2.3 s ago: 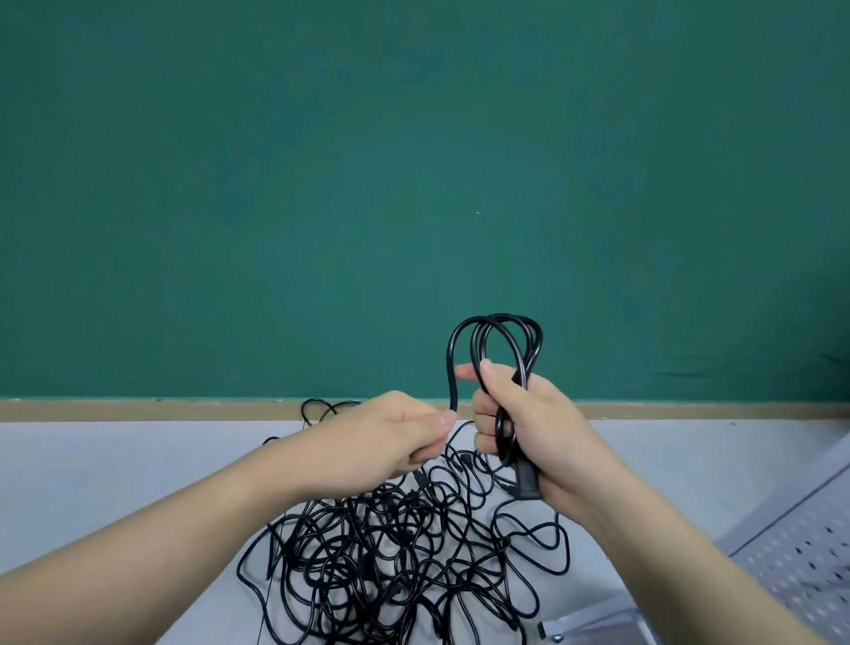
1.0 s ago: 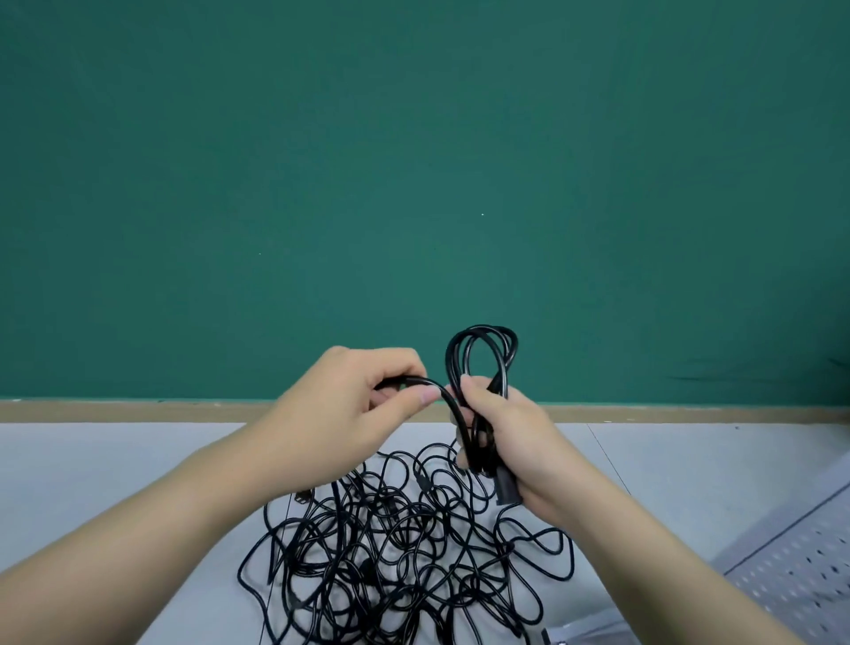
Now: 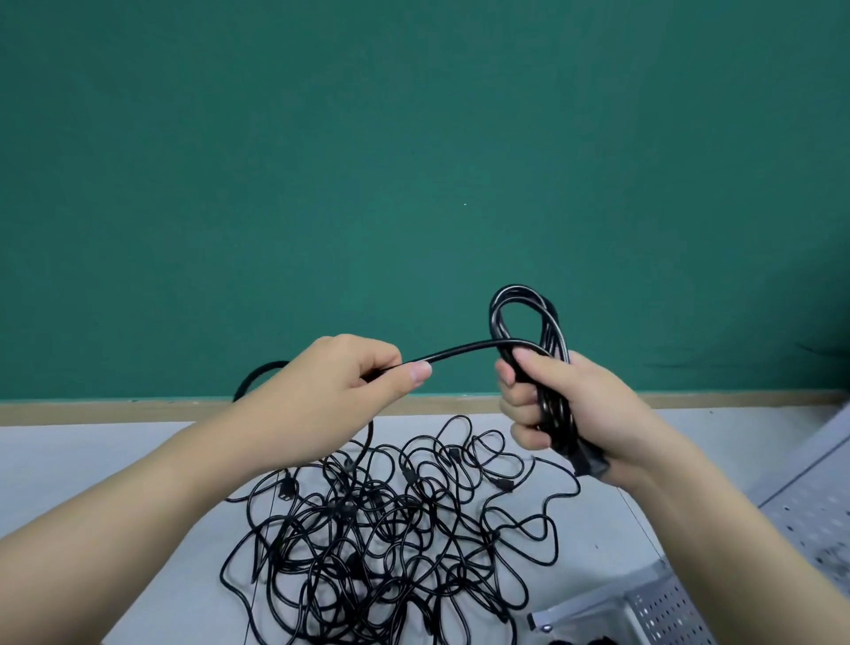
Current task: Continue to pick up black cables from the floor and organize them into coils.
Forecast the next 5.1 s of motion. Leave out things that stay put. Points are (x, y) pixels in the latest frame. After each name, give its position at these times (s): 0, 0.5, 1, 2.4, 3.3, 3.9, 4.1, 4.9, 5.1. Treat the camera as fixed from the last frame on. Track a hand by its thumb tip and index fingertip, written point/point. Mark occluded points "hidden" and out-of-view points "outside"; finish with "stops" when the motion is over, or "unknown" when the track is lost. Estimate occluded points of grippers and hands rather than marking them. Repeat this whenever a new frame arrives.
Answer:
black power cable: (542, 370) (488, 396) (467, 396) (603, 362) (541, 385) (498, 396) (465, 421) (446, 486) (439, 488)
left hand: (427, 367)/(362, 395) (411, 366)/(363, 400) (432, 390)/(421, 461) (460, 442)/(414, 459) (433, 458)/(387, 475) (457, 383)/(401, 416) (468, 432)/(383, 421) (430, 448)/(424, 417) (427, 447)/(402, 437)
right hand: (505, 355)/(508, 382) (464, 371)/(438, 400) (423, 378)/(405, 392) (568, 324)/(571, 334) (502, 365)/(492, 349) (456, 361)/(450, 361) (416, 385)/(400, 414) (403, 510)/(393, 533) (397, 525)/(395, 540)

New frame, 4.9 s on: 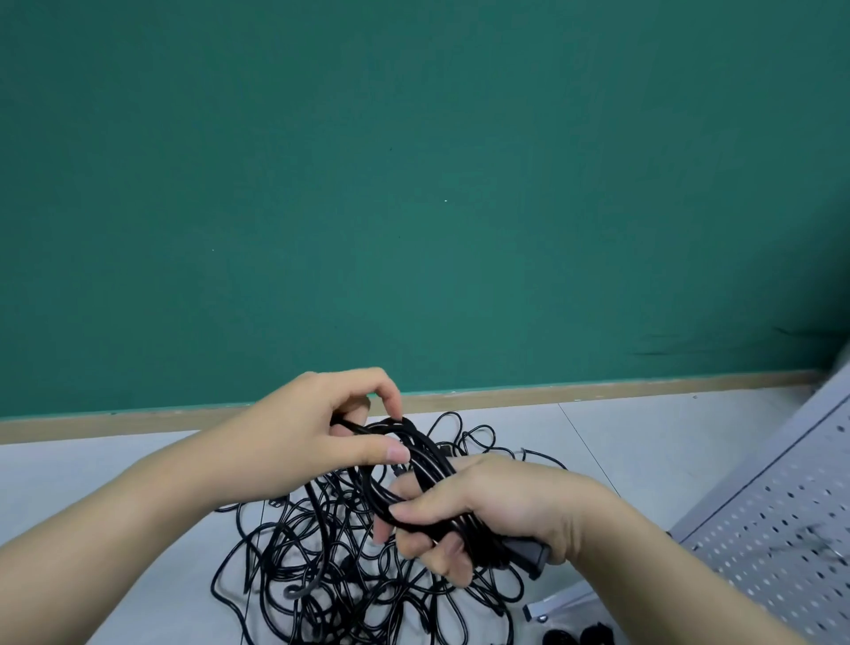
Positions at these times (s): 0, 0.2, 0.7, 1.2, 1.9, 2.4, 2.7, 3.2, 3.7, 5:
black power cable: (432, 489) (426, 492) (425, 475) (430, 473) (520, 393) (480, 428) (486, 421) (493, 410) (472, 431) (500, 403)
left hand: (414, 452)/(408, 419) (410, 452)/(387, 441) (417, 437)/(405, 469) (434, 435)/(426, 463) (405, 421)/(356, 459) (437, 479)/(416, 518) (406, 395)/(400, 363) (395, 400)/(407, 435) (418, 419)/(407, 470) (411, 387)/(359, 420)
right hand: (389, 516)/(380, 539) (384, 531)/(383, 547) (381, 491)/(382, 524) (385, 508)/(394, 507) (455, 374)/(485, 384) (420, 412)/(419, 415) (425, 401)/(426, 407) (437, 391)/(436, 387) (405, 418)/(401, 421) (430, 409)/(450, 410)

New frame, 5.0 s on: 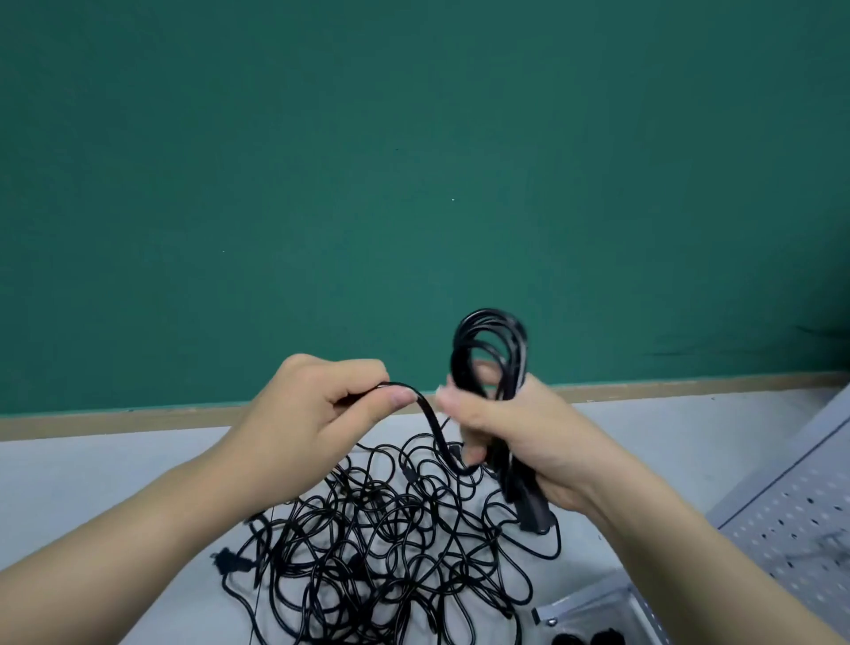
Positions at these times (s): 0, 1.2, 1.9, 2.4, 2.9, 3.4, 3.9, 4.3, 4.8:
black power cable: (499, 403) (469, 417) (533, 374) (481, 416) (454, 448) (452, 446) (460, 475) (437, 443) (530, 377)
left hand: (409, 386)/(358, 419) (426, 448)/(377, 506) (437, 441)/(381, 477) (457, 407)/(413, 443) (438, 410)/(429, 391) (449, 392)/(427, 382) (446, 426)/(450, 448) (425, 376)/(425, 414) (383, 352)/(353, 402)
right hand: (428, 409)/(449, 410) (401, 408)/(412, 426) (484, 345)/(502, 347) (415, 378)/(432, 420) (408, 483)/(402, 464) (399, 472)/(396, 465) (400, 509)/(408, 510) (384, 438)/(372, 438) (484, 385)/(462, 365)

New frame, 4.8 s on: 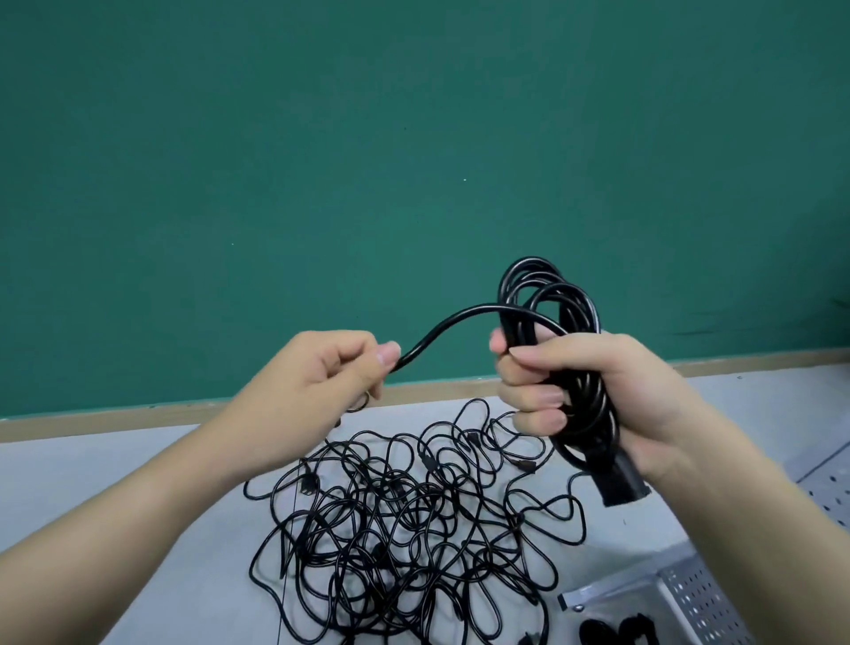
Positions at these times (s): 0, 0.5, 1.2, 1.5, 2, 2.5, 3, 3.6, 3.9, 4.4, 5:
black power cable: (564, 366) (511, 372) (531, 372) (519, 379) (477, 396) (482, 406) (493, 406) (505, 405) (482, 408) (463, 420) (485, 411)
left hand: (403, 343)/(373, 396) (446, 385)/(420, 434) (442, 452)/(442, 484) (436, 406)/(433, 421) (429, 388)/(421, 390) (448, 386)/(443, 396) (451, 400)/(451, 403) (467, 407)/(475, 409) (459, 398)/(460, 401) (444, 400)/(429, 409) (466, 415)/(458, 440)
right hand: (516, 376)/(489, 354) (469, 334)/(437, 356) (494, 330)/(482, 337) (482, 334)/(472, 348) (442, 339)/(421, 378) (433, 353)/(399, 403) (445, 360)/(430, 397) (457, 354)/(467, 425) (437, 366)/(436, 384) (416, 376)/(411, 400) (447, 346)/(446, 375)

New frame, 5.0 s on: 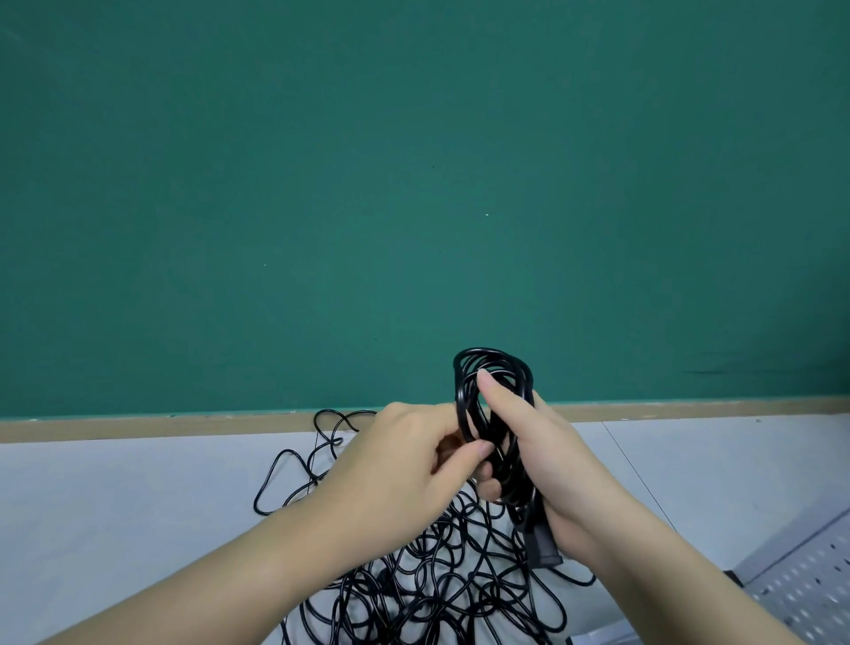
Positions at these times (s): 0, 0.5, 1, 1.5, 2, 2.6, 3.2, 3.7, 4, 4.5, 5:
black power cable: (505, 439) (496, 442) (432, 472) (391, 527) (399, 482) (458, 472) (487, 495) (477, 486) (474, 484) (493, 468) (479, 476)
left hand: (486, 442)/(478, 466) (487, 444)/(447, 453) (458, 433)/(433, 458) (406, 489)/(385, 494) (404, 395)/(375, 436) (359, 323)/(334, 378) (387, 403)/(372, 432) (435, 403)/(368, 428) (373, 362)/(304, 376) (373, 386)/(368, 439) (421, 398)/(403, 439)
right hand: (471, 375)/(467, 402) (458, 393)/(442, 428) (400, 482)/(426, 507) (395, 536)/(406, 520) (391, 500)/(411, 482) (432, 488)/(476, 509) (450, 493)/(472, 517) (441, 482)/(457, 514) (439, 486)/(429, 519) (455, 449)/(434, 487) (447, 466)/(440, 499)

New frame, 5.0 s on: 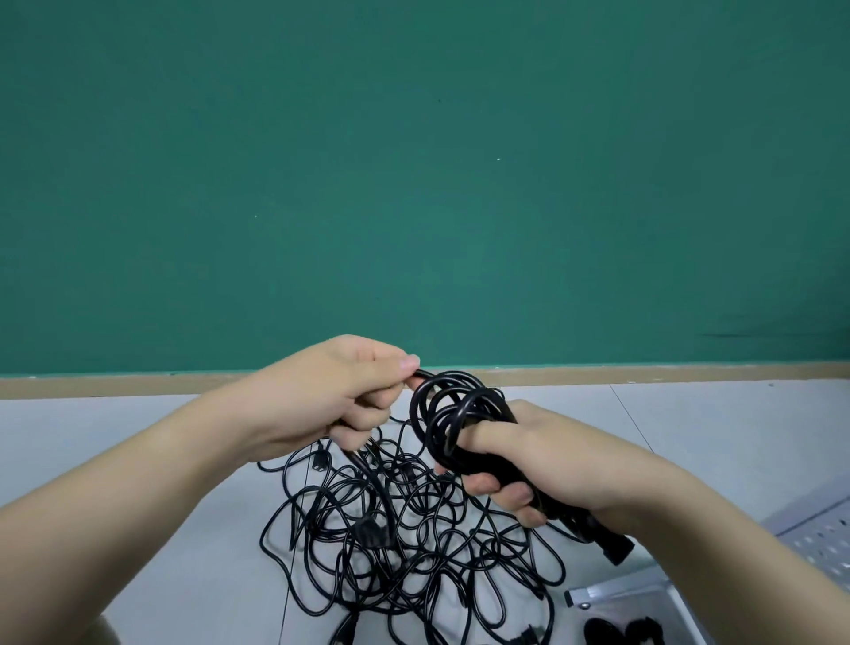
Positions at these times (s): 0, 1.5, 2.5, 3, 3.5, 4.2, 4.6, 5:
black power cable: (485, 446) (539, 419) (453, 554) (537, 455) (430, 580) (466, 491) (493, 464) (502, 445)
left hand: (421, 360)/(400, 406) (491, 438)/(494, 476) (469, 491)/(428, 500) (479, 492)/(444, 565) (393, 600)/(373, 608) (453, 432)/(378, 471) (479, 460)/(463, 509) (476, 442)/(437, 492)
right hand: (450, 434)/(441, 469) (484, 424)/(475, 417) (468, 608)/(491, 619) (497, 518)/(466, 478) outside (479, 533)/(460, 503) (468, 505)/(470, 492) (459, 500)/(465, 469)

